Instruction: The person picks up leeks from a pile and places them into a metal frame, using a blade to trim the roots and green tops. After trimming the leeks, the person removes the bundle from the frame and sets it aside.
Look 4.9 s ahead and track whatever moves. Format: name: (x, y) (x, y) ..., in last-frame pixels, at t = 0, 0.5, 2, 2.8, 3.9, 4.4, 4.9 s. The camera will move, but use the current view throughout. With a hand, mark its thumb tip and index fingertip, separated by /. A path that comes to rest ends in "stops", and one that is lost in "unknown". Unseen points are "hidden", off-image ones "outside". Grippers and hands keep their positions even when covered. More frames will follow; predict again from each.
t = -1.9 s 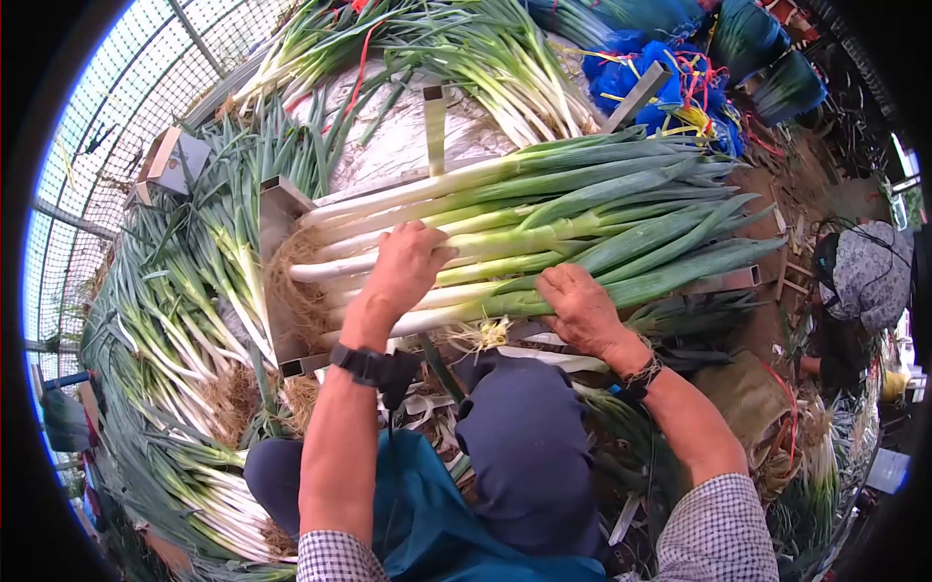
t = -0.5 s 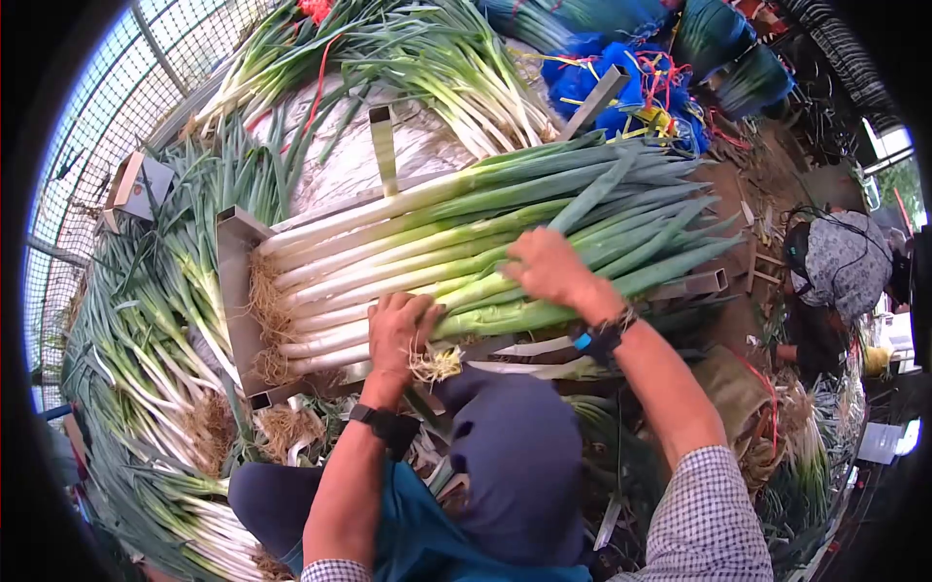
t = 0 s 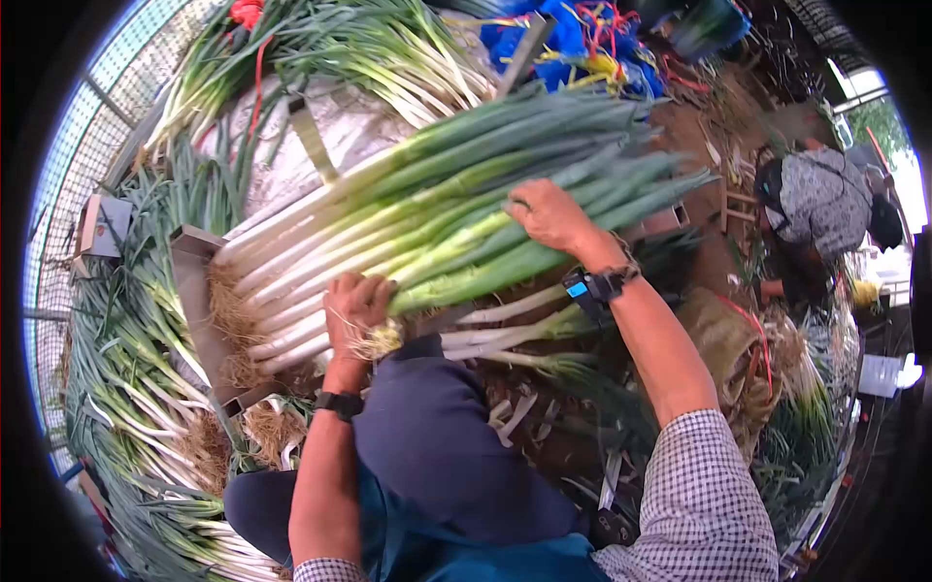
leek with a long white stalk: (459, 244) (434, 254) stops
long leek with a bent leaf: (546, 329) (555, 324) (655, 334) (619, 322) (328, 208) (426, 215) (404, 249)
left hand: (389, 288)/(383, 283) (393, 290)/(388, 284) (385, 301)/(379, 282) (390, 293)/(382, 286) (368, 310)/(374, 293) (377, 313)/(372, 286) (373, 322)/(365, 288)
right hand: (511, 208)/(511, 202) (528, 345)/(527, 330) (685, 324)/(666, 330) (607, 324)/(613, 311) (351, 207)/(340, 188) (429, 228)/(411, 206) (402, 257)/(407, 246)

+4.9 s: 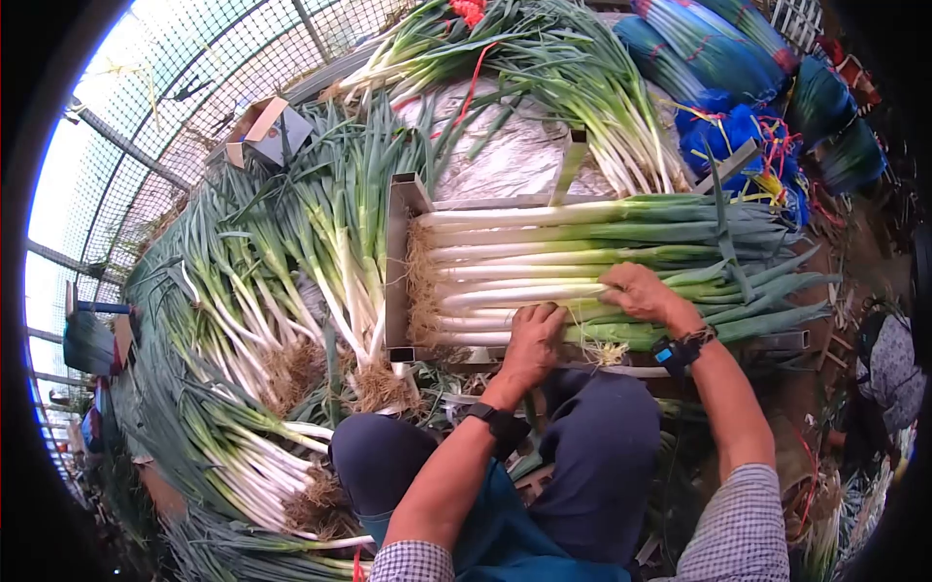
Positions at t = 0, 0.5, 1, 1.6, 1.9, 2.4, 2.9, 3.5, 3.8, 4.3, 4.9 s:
long leek with a bent leaf: (597, 290) (585, 290) (620, 258) (519, 45) (395, 201) (322, 220) stops
thick leek with brown roots: (702, 381) (702, 381) (702, 381) (702, 381) (702, 381) (702, 381) (702, 381) (694, 376) (701, 391) (847, 379) (698, 238)
right hand: (601, 296)/(603, 289) (593, 300)/(594, 282) (638, 276)/(627, 256) (403, 55)/(356, 49) (293, 237)/(286, 247) (523, 113)/(506, 85) (680, 432)/(681, 424) (654, 384)/(650, 376) (669, 406)/(667, 390) (871, 357)/(862, 350) (675, 241)/(691, 248)

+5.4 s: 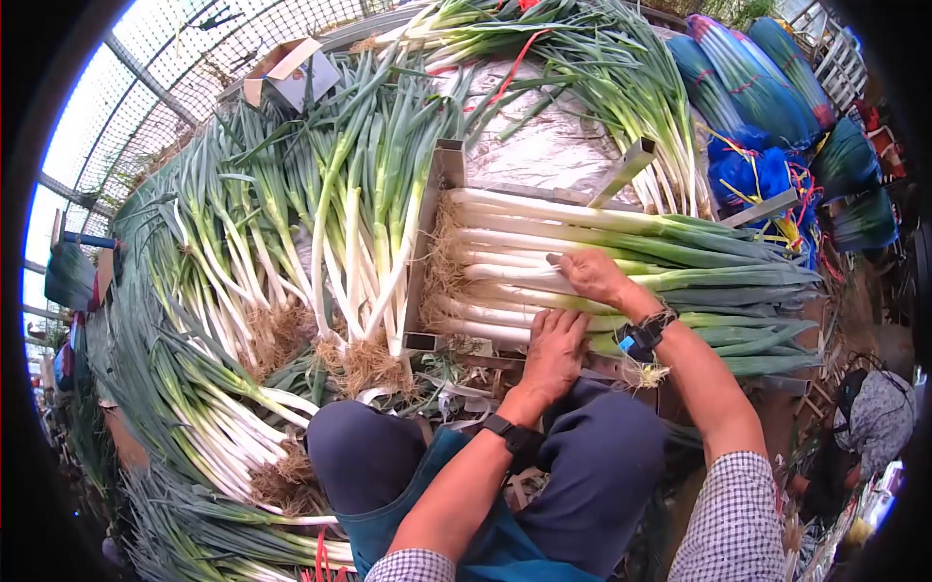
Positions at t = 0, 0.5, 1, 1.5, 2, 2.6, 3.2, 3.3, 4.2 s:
thick leek with brown roots: (619, 281) (627, 300) (623, 304) (623, 307) (621, 306) (626, 301) (622, 309) stops
left hand: (584, 343)/(586, 315) (584, 348)/(589, 320) (542, 305)/(542, 288) (530, 272)/(510, 276) (506, 147)/(483, 159) (592, 303)/(583, 299) (598, 298)/(588, 294) (597, 295)/(585, 295) (577, 267)/(569, 257)
right hand: (554, 263)/(563, 272) (628, 305)/(633, 294) (624, 310)/(629, 303) (626, 312)/(632, 303) (624, 313)/(632, 305) (632, 313)/(645, 308) (665, 297)/(671, 303) (667, 293)/(674, 303) (661, 317)/(664, 307)

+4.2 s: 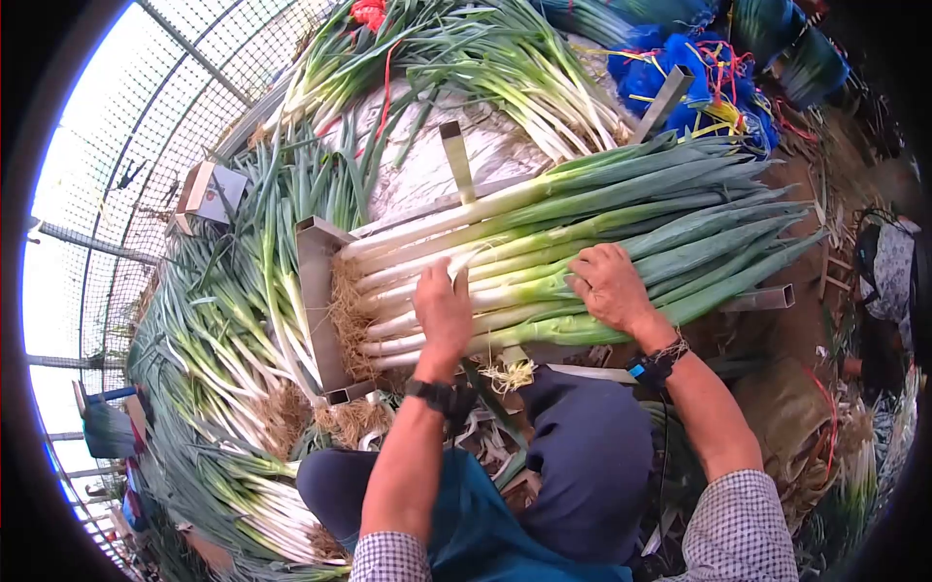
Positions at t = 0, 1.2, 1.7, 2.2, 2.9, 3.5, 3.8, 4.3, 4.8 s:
leek with a long white stalk: hidden hidden (668, 378) (673, 370) (851, 312) (535, 261) (534, 267) (523, 273) (537, 266)
left hand: (462, 271)/(453, 265) (475, 309)/(474, 306) (474, 314)/(469, 296) (479, 313)/(472, 296) (483, 317)/(476, 303) (484, 321)/(471, 306) (483, 321)/(468, 304) (478, 319)/(468, 304) (511, 281)/(505, 274)
right hand: (571, 283)/(575, 270) (569, 280)/(570, 273) (678, 373)/(677, 370) (659, 374)/(656, 365) (861, 335)/(860, 321) (542, 266)/(533, 248) (530, 272)/(531, 261) (526, 275)/(535, 270) (655, 359)/(655, 354)

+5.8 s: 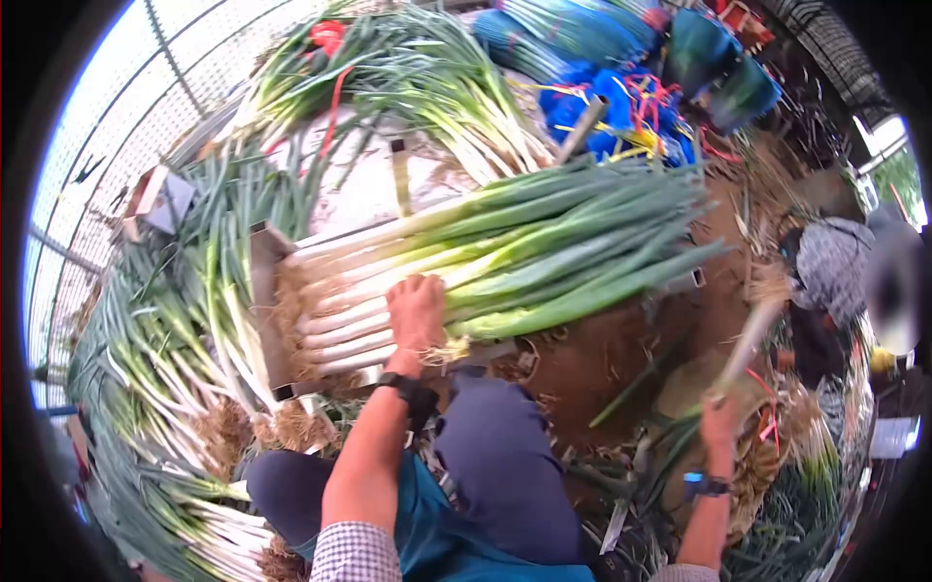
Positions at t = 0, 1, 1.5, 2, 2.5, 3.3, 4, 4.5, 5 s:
long leek with a bent leaf: (207, 279) (207, 279) (207, 279) (207, 279) (207, 279) (207, 279) (221, 285) (216, 297) (231, 293)
slender leek with green leaves: (714, 400) (442, 259) (440, 271) (465, 264) (441, 274) (429, 265) stops
straight leek with a pale stalk: hidden hidden hidden hidden hidden (173, 317) (173, 317) (173, 317) (193, 300)
left hand: (440, 289)/(436, 286) (431, 292)/(429, 282) (414, 282)/(406, 274) (409, 280)/(403, 268) (410, 291)/(399, 286) (214, 407)/(215, 406) (263, 382)/(266, 382) (253, 406)/(247, 407) (268, 386)/(264, 382)
right hand: (711, 401)/(718, 392) (439, 272)/(434, 256) (448, 269)/(447, 253) (509, 247)/(525, 249) (494, 262)/(503, 241) (500, 253)/(504, 238) stops

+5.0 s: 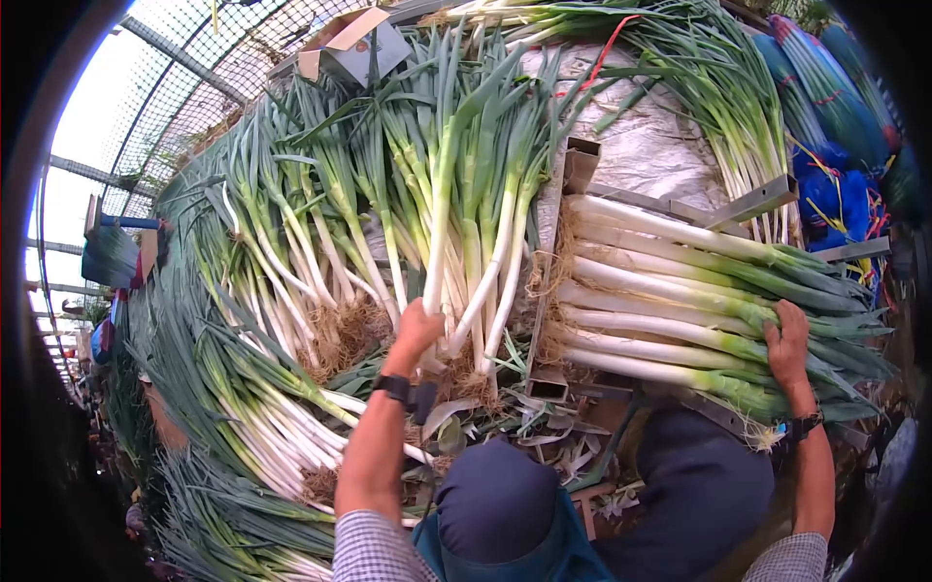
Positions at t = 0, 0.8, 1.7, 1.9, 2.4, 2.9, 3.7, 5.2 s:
long leek with a bent leaf: (443, 189) (320, 505) hidden (824, 313) (790, 289) (751, 272) (720, 260) (713, 265)
straight leek with a pale stalk: (450, 196) hidden hidden (874, 363) (827, 318) (779, 298) (731, 276) (708, 282)
left hand: (442, 317)/(435, 307) (361, 578)/(369, 514) (891, 449)/(879, 416) (761, 344)/(747, 322) (761, 312)/(746, 283) (690, 279)/(662, 252) (681, 247)/(664, 253) (463, 325)/(451, 319)
right hand: (770, 326)/(780, 309) (767, 325)/(776, 319) (772, 332)/(775, 320) (768, 334)/(773, 318) (771, 332)/(785, 302) (780, 338)/(790, 320) (743, 284)/(743, 271) (724, 300)/(725, 262)

